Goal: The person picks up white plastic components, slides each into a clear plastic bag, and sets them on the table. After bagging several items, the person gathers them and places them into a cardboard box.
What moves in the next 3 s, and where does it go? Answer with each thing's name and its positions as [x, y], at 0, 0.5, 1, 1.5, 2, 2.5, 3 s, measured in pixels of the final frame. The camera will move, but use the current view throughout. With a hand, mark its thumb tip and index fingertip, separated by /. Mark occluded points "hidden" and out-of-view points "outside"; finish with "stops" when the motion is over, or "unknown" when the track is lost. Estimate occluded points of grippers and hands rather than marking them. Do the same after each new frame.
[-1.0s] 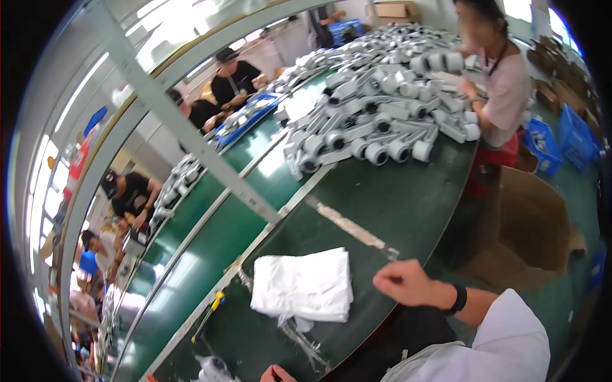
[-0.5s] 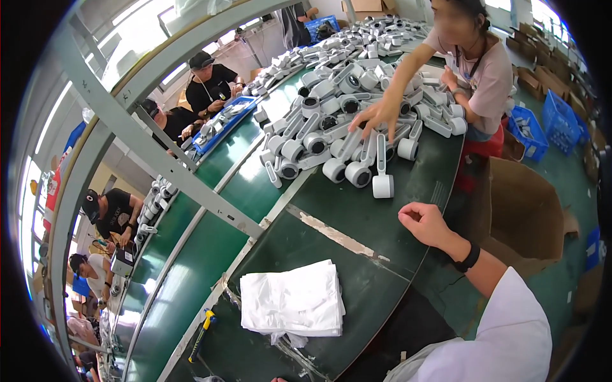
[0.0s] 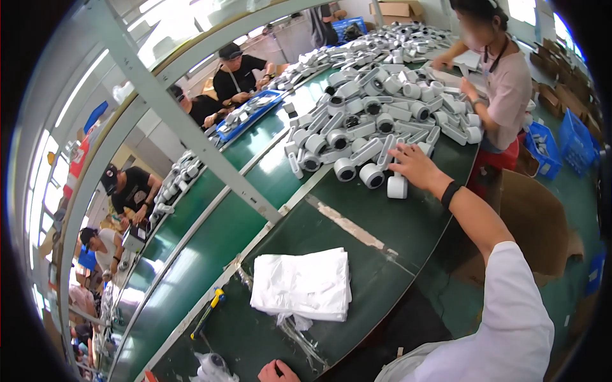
white plastic component with round head and handle: [397, 181] [388, 218] [377, 270] [332, 256] [329, 258] [328, 266] [353, 280]
left hand: [278, 362]/[275, 362] [319, 325]/[309, 319] [336, 283]/[330, 285] [313, 289]/[313, 284] [302, 291]/[302, 285] stops
right hand: [403, 169]/[394, 164] [391, 233]/[389, 224] [376, 288]/[373, 275] [333, 285]/[336, 262] [327, 285]/[330, 265] [332, 288]/[336, 269] [361, 302]/[356, 271]

